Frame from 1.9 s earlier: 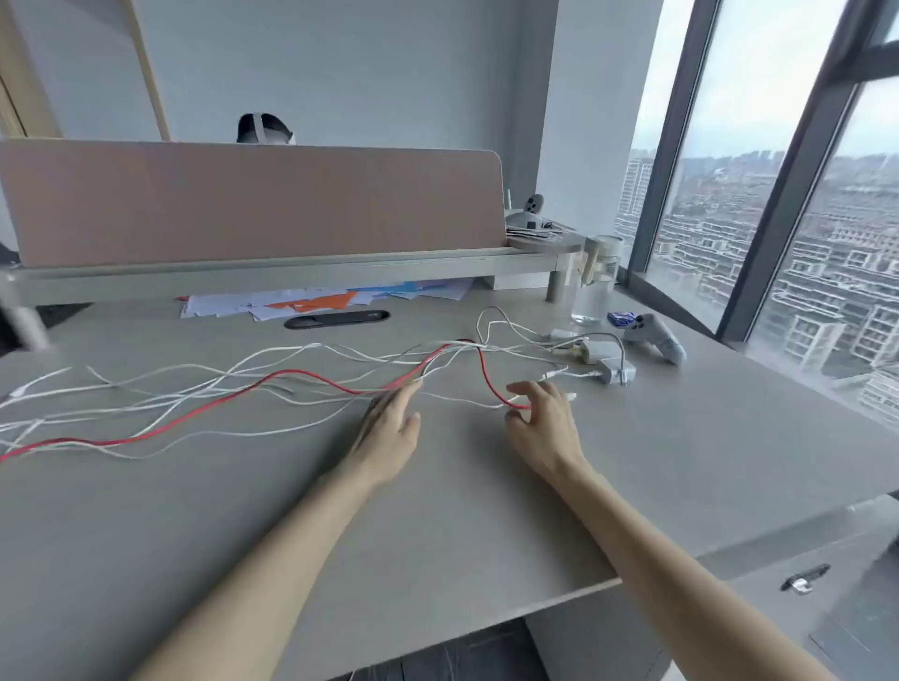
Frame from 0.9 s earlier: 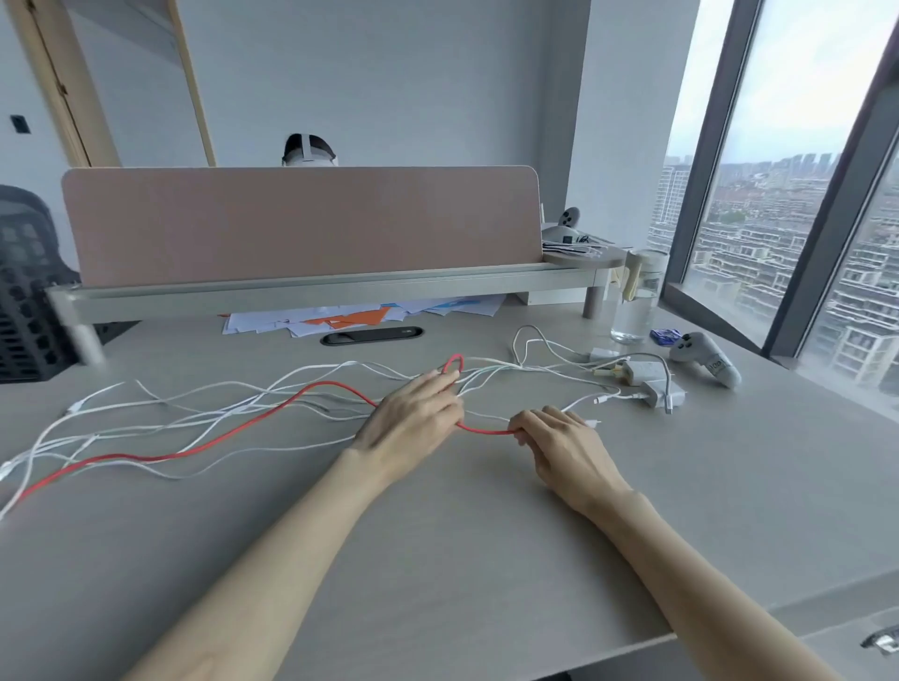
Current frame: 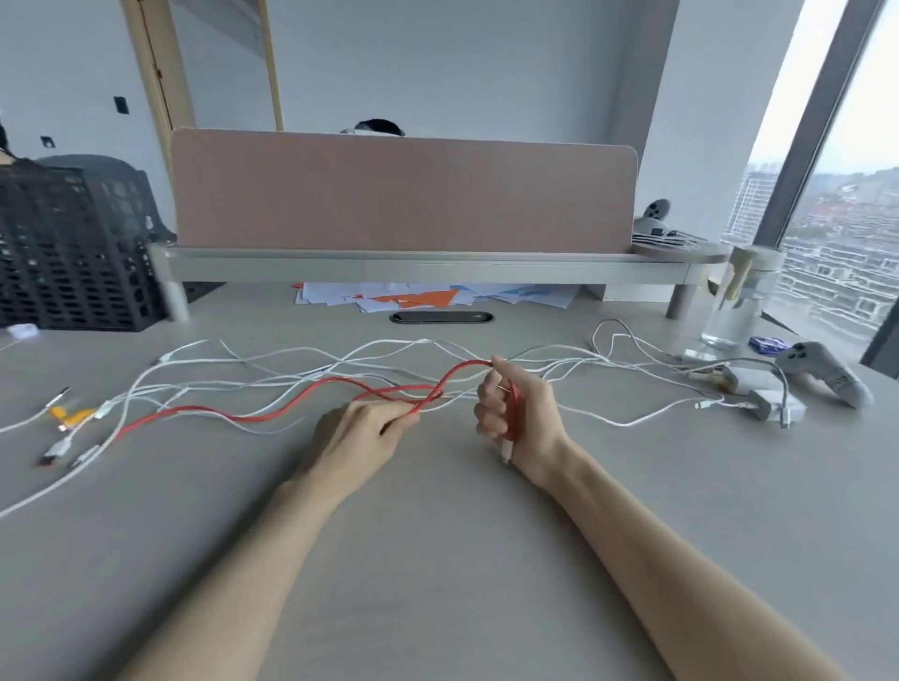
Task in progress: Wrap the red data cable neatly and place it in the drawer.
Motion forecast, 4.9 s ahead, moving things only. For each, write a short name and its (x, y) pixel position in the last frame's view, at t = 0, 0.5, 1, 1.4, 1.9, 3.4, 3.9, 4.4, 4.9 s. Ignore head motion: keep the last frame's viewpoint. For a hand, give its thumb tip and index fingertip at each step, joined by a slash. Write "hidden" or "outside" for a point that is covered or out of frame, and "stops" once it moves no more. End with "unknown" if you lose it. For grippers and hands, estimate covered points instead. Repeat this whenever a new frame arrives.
red data cable: (393, 392) (368, 382) (377, 374) (361, 359) (374, 381) (390, 386) (410, 376) (421, 403) (431, 403)
left hand: (415, 410)/(419, 407) (397, 406)/(389, 412) (373, 387)/(373, 396) (348, 375)/(356, 382) (429, 425)/(438, 413) (458, 438)/(447, 439) (451, 426)/(416, 423) (443, 419)/(444, 421) (451, 416)/(451, 420)
right hand: (490, 360)/(503, 392) (454, 369)/(434, 410) (430, 419)/(413, 461) (420, 431)/(402, 472) (466, 359)/(434, 362) (476, 377)/(452, 380) (440, 411)/(428, 442) (453, 372)/(433, 466) (463, 365)/(434, 446)

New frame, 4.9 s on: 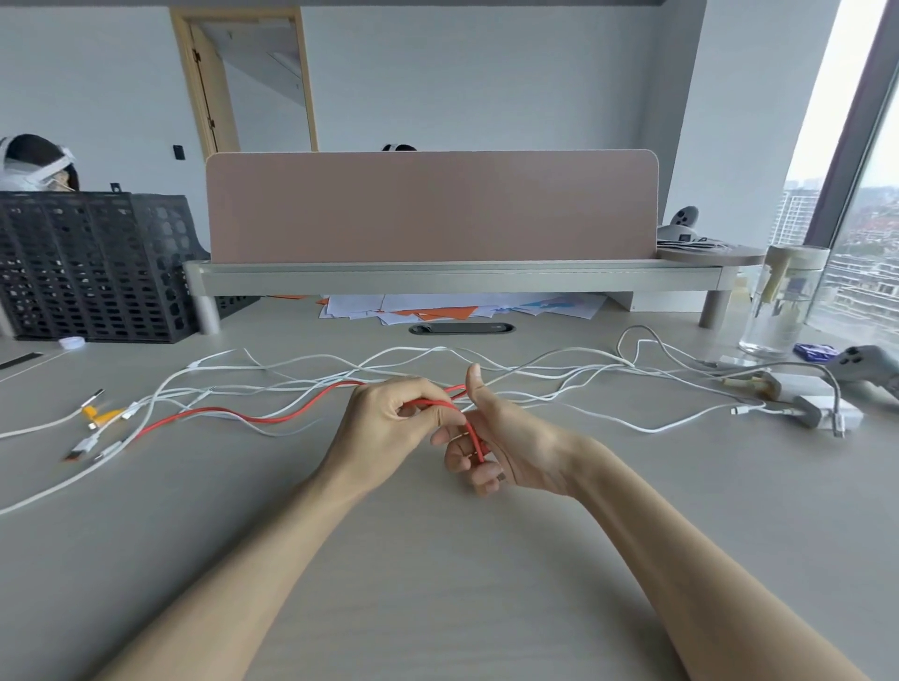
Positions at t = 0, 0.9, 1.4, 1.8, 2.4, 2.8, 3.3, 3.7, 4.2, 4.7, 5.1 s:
red data cable: (441, 404) (455, 412) (428, 405) (462, 412) (497, 412) (484, 418) (457, 413) (463, 421) (467, 408) (466, 432) (473, 440)
left hand: (458, 414)/(458, 416) (445, 399)/(469, 403) (476, 423)/(486, 429) (477, 413)/(488, 425) (474, 420)/(461, 433) (461, 398)/(447, 407) (439, 386)/(419, 399) (444, 394)/(441, 408) (436, 380)/(434, 397) (440, 396)/(440, 407) (451, 405)/(448, 420)
right hand: (471, 360)/(441, 445) (460, 362)/(444, 449) (491, 341)/(468, 369) (495, 326)/(453, 325) (538, 326)/(525, 315) (474, 379)/(456, 400) (467, 360)/(436, 433) (468, 355)/(443, 442) (485, 348)/(445, 405) (472, 355)/(434, 453) (426, 409)/(448, 454)

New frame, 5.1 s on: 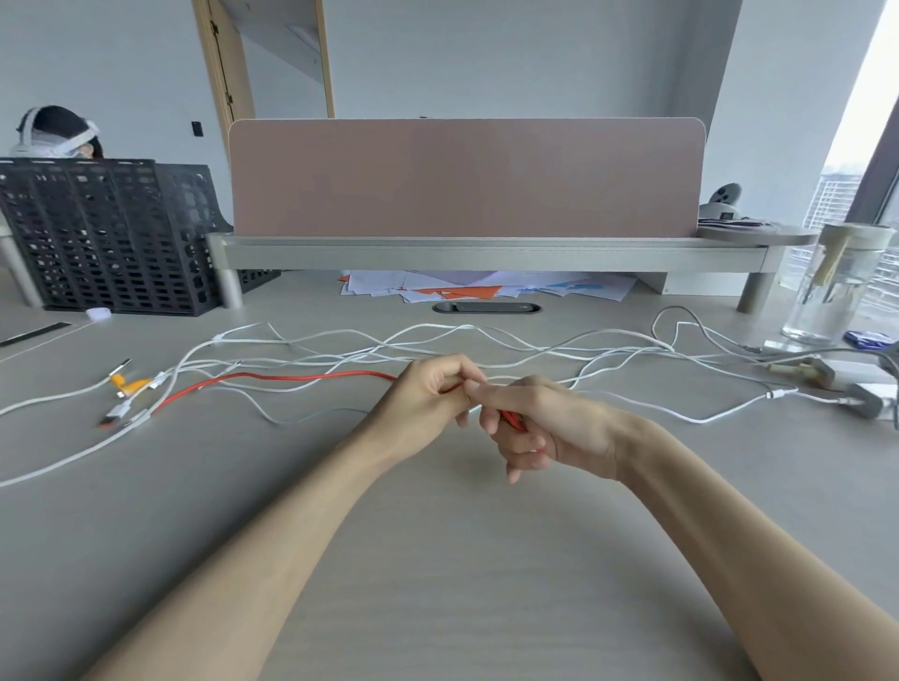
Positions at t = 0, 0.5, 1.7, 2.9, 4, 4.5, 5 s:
red data cable: (511, 418) (515, 433) (554, 352) (515, 394) (528, 437) (533, 438) (554, 361)
left hand: (486, 382)/(484, 397) (501, 385)/(500, 396) (512, 411)/(493, 422) (498, 401)/(476, 400) (483, 385)/(487, 404) (491, 395)/(502, 401) (507, 407)/(522, 420)
right hand: (463, 385)/(486, 432) (484, 350)/(455, 461) (593, 281)/(518, 314) (530, 305)/(474, 418) (505, 333)/(487, 480) (519, 332)/(505, 476) (623, 280)/(509, 330)

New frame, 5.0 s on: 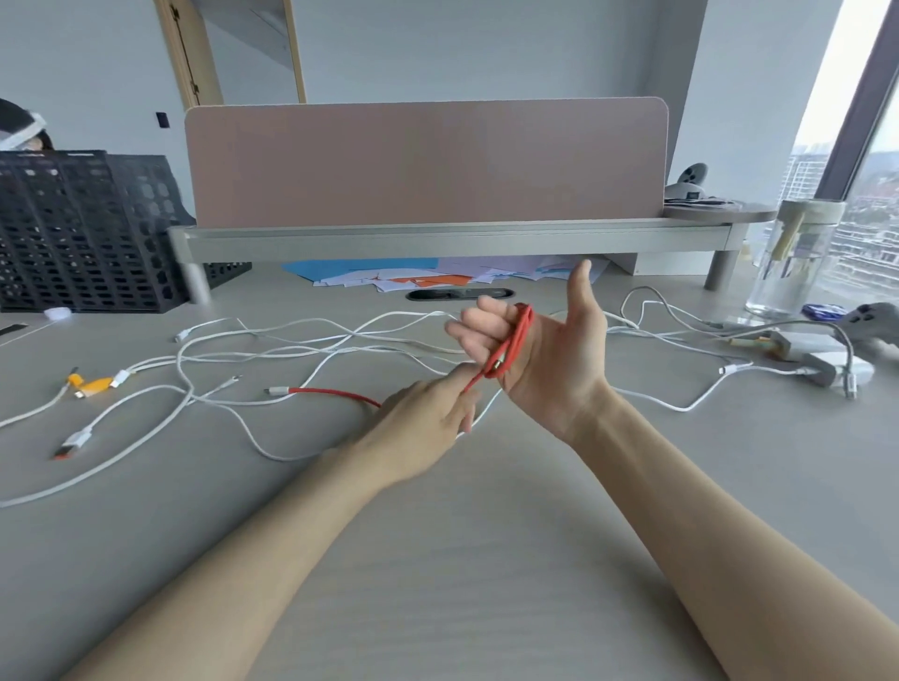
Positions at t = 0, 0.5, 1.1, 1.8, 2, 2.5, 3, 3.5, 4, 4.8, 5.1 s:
red data cable: (514, 341) (511, 328) (512, 338) (474, 358) (472, 371) (463, 360) (443, 348) (474, 344) (509, 340) (511, 339) (499, 344)
left hand: (472, 389)/(486, 401) (475, 381)/(475, 382) (470, 385)/(458, 389) (476, 361)/(454, 377) (476, 375)/(447, 393) (463, 357)/(431, 376) (431, 342)/(404, 365) (466, 351)/(453, 349) (486, 391)/(469, 384) (463, 383)/(448, 383) (471, 398)/(461, 388)
right hand: (577, 258)/(467, 311) (522, 287)/(471, 303) (522, 290)/(469, 321) (478, 314)/(437, 347) (477, 325)/(436, 378) (449, 333)/(442, 377) (473, 340)/(464, 350) (443, 328)/(451, 344) (503, 311)/(494, 319) (492, 301)/(488, 308) (491, 310)/(489, 316)

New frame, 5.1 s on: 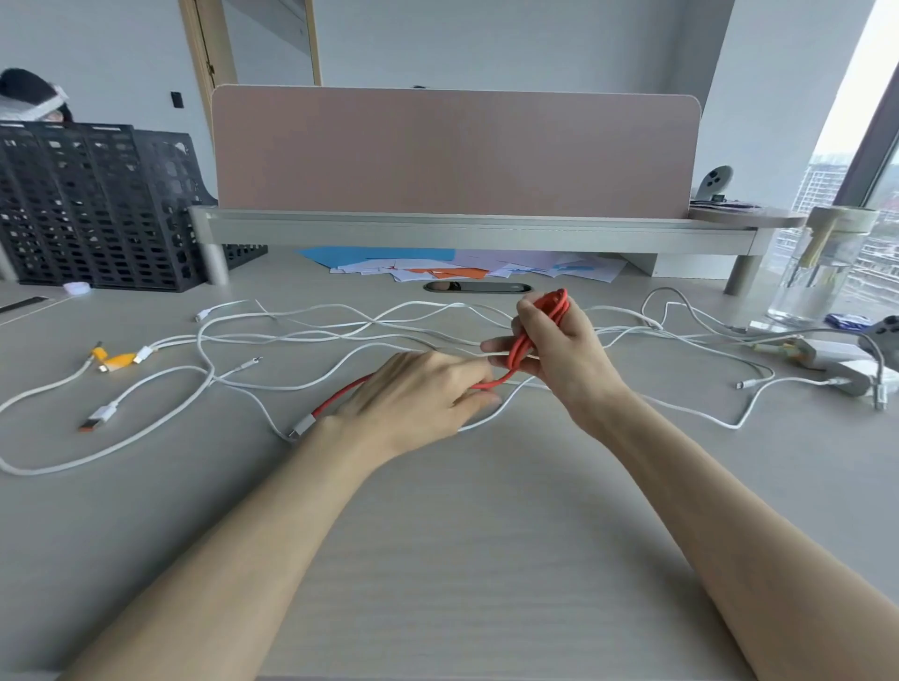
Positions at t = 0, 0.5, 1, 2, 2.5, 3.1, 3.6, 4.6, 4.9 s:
red data cable: (528, 337) (517, 355) (535, 343) (544, 338) (457, 380) (467, 388) (453, 376) (529, 332) (480, 377)
left hand: (499, 389)/(487, 378) (490, 358)/(482, 363) (506, 377)/(486, 381) (540, 392)/(543, 423) (446, 288)/(450, 323) (448, 300)/(459, 333) (443, 298)/(465, 321) (511, 371)/(504, 370) (466, 356)/(470, 357)
right hand: (522, 302)/(519, 308) (483, 309)/(515, 339) (527, 319)/(520, 305) (522, 300)/(542, 324) (469, 314)/(471, 367) (485, 321)/(490, 373) (476, 333)/(474, 380) (559, 291)/(555, 331) (486, 332)/(511, 351)

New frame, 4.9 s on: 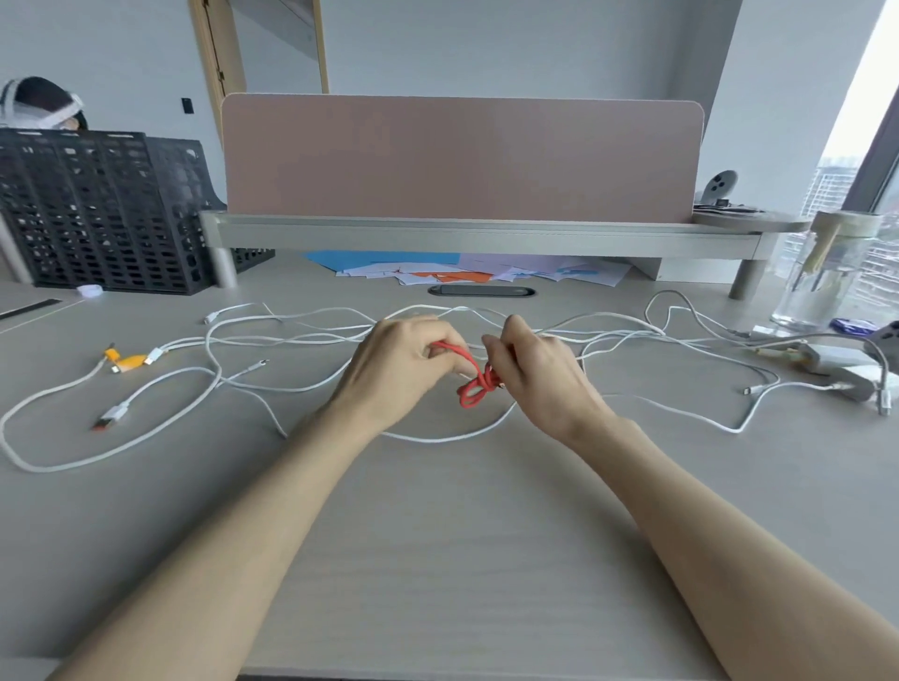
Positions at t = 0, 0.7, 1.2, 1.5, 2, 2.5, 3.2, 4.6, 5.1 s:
red data cable: (482, 381) (536, 321) (482, 364) (472, 379) (471, 360) (461, 373) (464, 364) (478, 363) (476, 360)
left hand: (468, 360)/(472, 360) (498, 386)/(520, 390) (471, 322)/(464, 330) (478, 329)/(481, 352) (456, 327)/(450, 337) (462, 328)/(447, 359) (441, 337)/(473, 299) (479, 348)/(487, 353) (468, 349)/(474, 359)
right hand: (488, 336)/(512, 355) (570, 288)/(561, 331) (497, 316)/(519, 356) (465, 347)/(488, 365) (475, 352)/(470, 347) (466, 345)/(457, 351) (482, 336)/(477, 343) (492, 343)/(491, 347) (491, 361)/(469, 353)

